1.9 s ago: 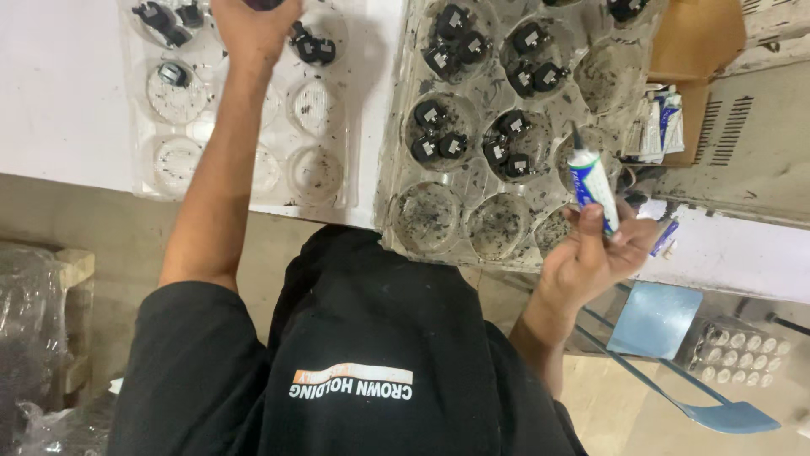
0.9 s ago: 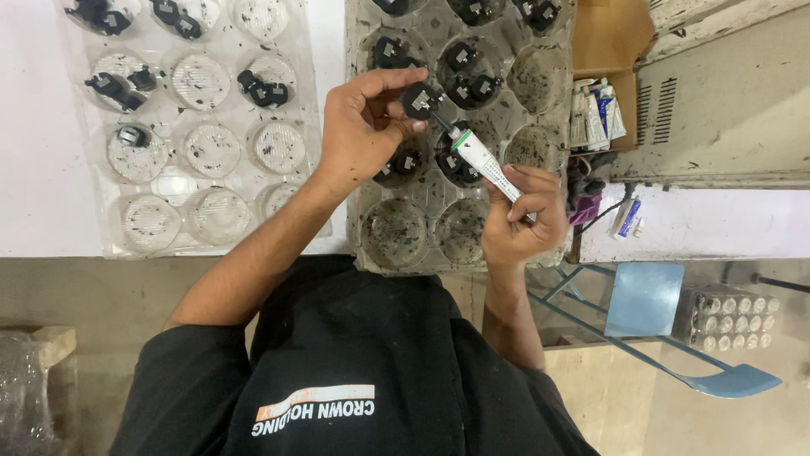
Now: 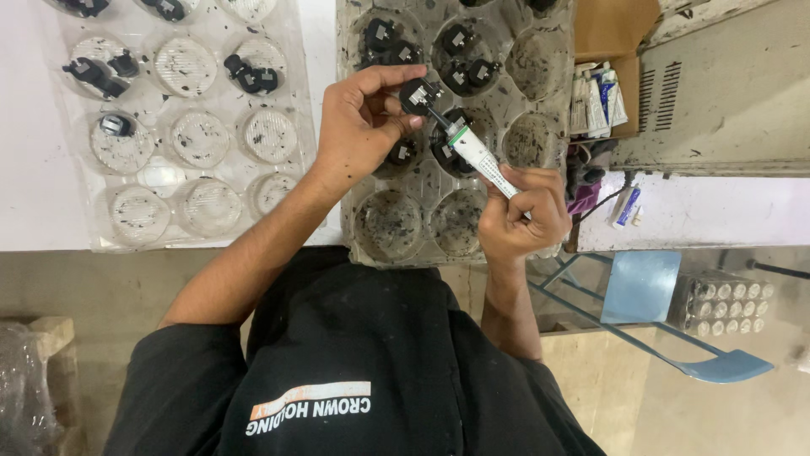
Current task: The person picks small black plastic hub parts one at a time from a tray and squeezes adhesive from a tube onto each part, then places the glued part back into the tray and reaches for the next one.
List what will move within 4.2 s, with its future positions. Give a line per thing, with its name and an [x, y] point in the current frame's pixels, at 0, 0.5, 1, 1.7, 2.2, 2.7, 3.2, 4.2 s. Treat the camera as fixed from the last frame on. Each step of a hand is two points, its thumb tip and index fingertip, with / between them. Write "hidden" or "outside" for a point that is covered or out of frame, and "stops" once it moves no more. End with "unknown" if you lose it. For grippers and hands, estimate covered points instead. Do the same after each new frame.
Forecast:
white and blue adhesive tube: [477, 155] [490, 155] [482, 159] [579, 180] [603, 207] [574, 177] [525, 161] [473, 177]
small black plastic hub part: [418, 96] [428, 110] [427, 122] [492, 51] [514, 50] [534, 50] stops
small black plastic hub part: [116, 124] [116, 124] [116, 124] [116, 124] [116, 124] [116, 124] [114, 125] [357, 125]
left hand: [414, 119]/[422, 73] [423, 123]/[431, 94] [418, 130]/[434, 109] [489, 71]/[481, 39] unknown
right hand: [491, 170]/[514, 209] [493, 168]/[520, 209] [492, 171]/[517, 212] [580, 198]/[597, 237] [604, 223]/[617, 257] [576, 189]/[598, 220] [527, 175]/[557, 205] [487, 195]/[518, 208]

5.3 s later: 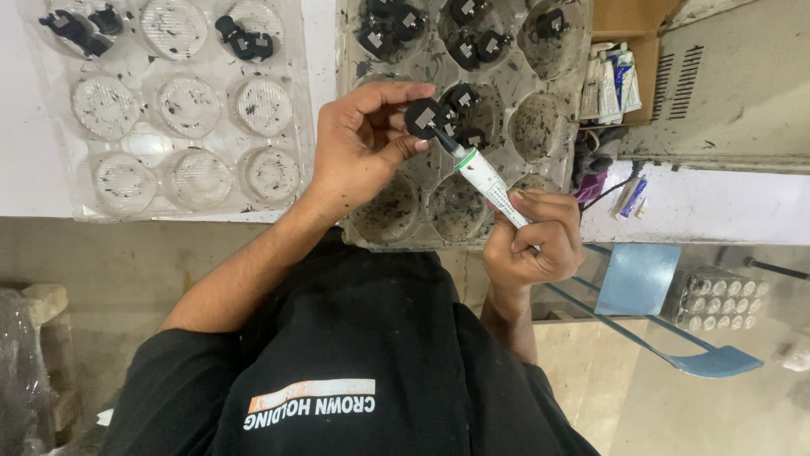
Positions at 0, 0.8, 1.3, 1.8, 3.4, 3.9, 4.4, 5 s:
white and blue adhesive tube: [486, 181] [494, 170] [491, 172] [495, 172] [610, 181] [566, 161] [556, 165] [488, 165]
small black plastic hub part: [425, 118] [429, 122] [432, 129] [436, 127] [532, 48] stops
small black plastic hub part: [228, 28] [228, 28] [228, 28] [228, 28] [228, 28] [228, 28] [223, 3] [390, 85]
left hand: [422, 138]/[428, 92] [427, 140]/[432, 100] [425, 141]/[440, 118] [426, 134]/[444, 113] unknown
right hand: [496, 190]/[518, 239] [498, 184]/[523, 229] [498, 183]/[522, 231] [504, 185]/[530, 228] [613, 195]/[624, 235] [569, 173]/[592, 211] [562, 189]/[581, 212] [491, 183]/[525, 225]

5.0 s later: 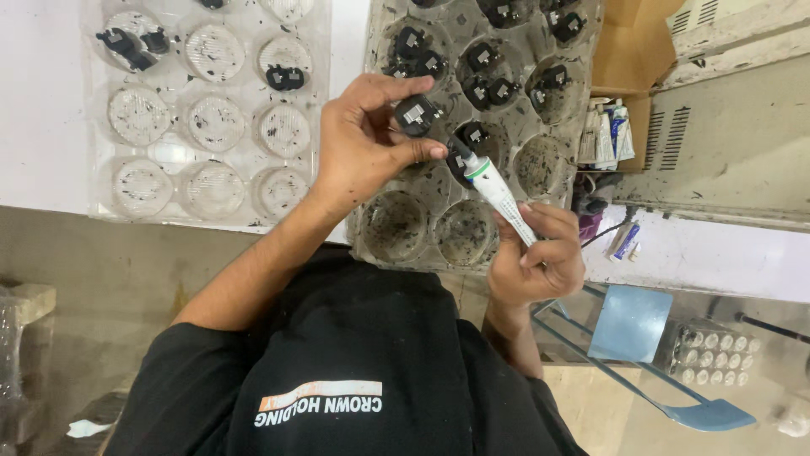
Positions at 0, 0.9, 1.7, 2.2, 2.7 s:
small black plastic hub part: [415, 115] [429, 132] [430, 142] [447, 166] [445, 165]
left hand: [436, 143]/[426, 87] [425, 157]/[436, 112] [434, 166]/[437, 120] [438, 183]/[447, 152] [432, 174]/[450, 152]

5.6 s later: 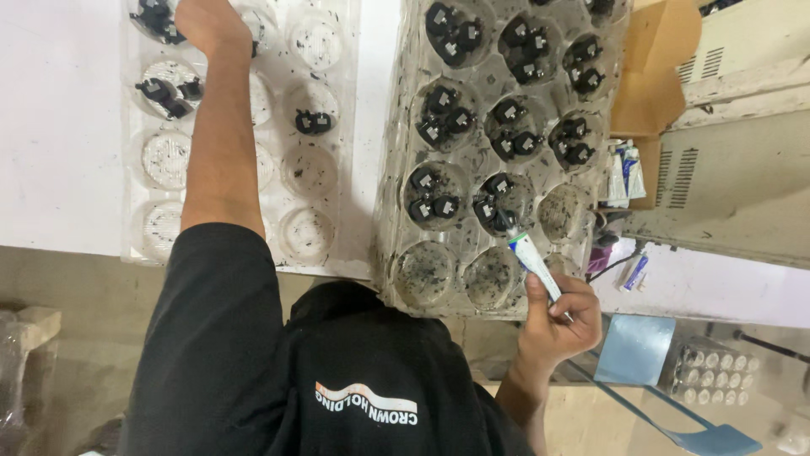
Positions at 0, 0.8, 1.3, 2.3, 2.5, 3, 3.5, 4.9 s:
white and blue adhesive tube: [533, 262] [542, 218] [532, 219] [540, 245] [539, 245] [545, 241] [546, 250] [642, 284]
small black plastic hub part: hidden [278, 3] [451, 165] [481, 196] [479, 194] [479, 199] [491, 215] [554, 193]
right hand: [537, 277]/[557, 308] [543, 241]/[566, 262] [540, 235]/[571, 260] [558, 257]/[580, 287] [557, 258]/[579, 291] [557, 254]/[582, 288] [559, 259]/[582, 296] [640, 297]/[656, 329]

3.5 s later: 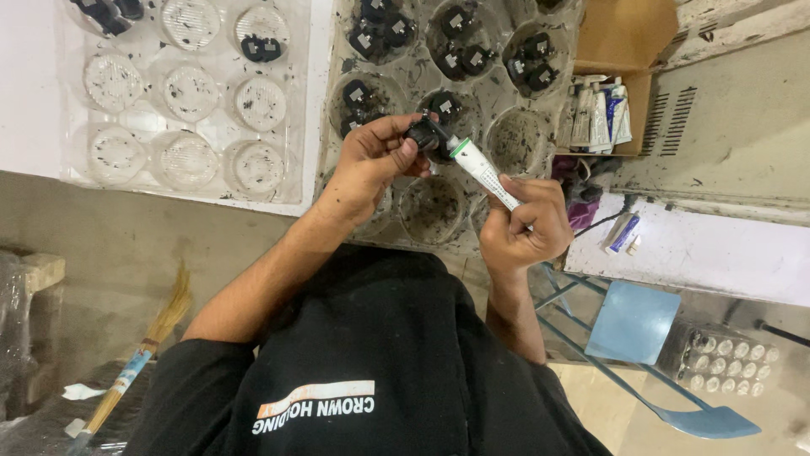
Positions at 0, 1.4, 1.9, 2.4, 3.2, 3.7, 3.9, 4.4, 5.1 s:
white and blue adhesive tube: [481, 171] [594, 217] [543, 187] [506, 202] [548, 176] [519, 212] [528, 213] [523, 211] [521, 208]
small black plastic hub part: [424, 133] [513, 123] stops
small black plastic hub part: hidden hidden hidden hidden [391, 62] [478, 132] [487, 141] [484, 147] [479, 145]
left hand: [415, 143]/[429, 122] [494, 128]/[514, 99] unknown
right hand: [496, 183]/[516, 221] [591, 231]/[606, 267] [544, 199]/[565, 235] [505, 215]/[529, 246] [536, 195]/[569, 228] [521, 223]/[544, 262] [529, 221]/[547, 266] [537, 219]/[551, 265] [538, 222]/[551, 266]

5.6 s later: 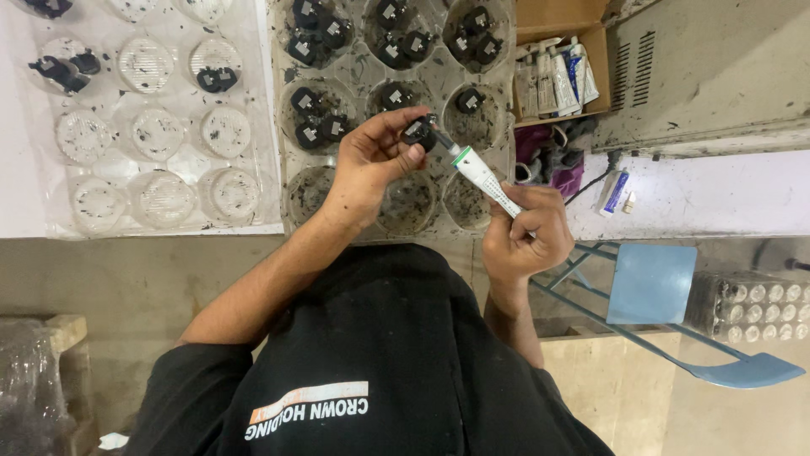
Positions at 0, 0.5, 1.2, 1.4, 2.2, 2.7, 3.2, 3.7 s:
white and blue adhesive tube: [482, 179] [484, 182] [515, 178] [575, 183] [542, 180] [510, 186] [465, 149] [382, 167]
small black plastic hub part: [419, 133] [428, 148] [436, 130] [470, 107] [480, 134] stops
small black plastic hub part: [224, 77] [224, 77] [224, 77] [224, 77] [224, 77] [236, 75] [235, 48] [312, 110]
left hand: [421, 151]/[422, 115] [421, 157]/[437, 135] [436, 143]/[439, 115] [463, 125]/[470, 93] unknown
right hand: [495, 188]/[519, 229] [497, 192]/[520, 236] [526, 189]/[548, 224] [573, 195]/[592, 235] [543, 192]/[565, 229] [512, 198]/[530, 236] [461, 173]/[497, 198] [385, 178]/[423, 203]

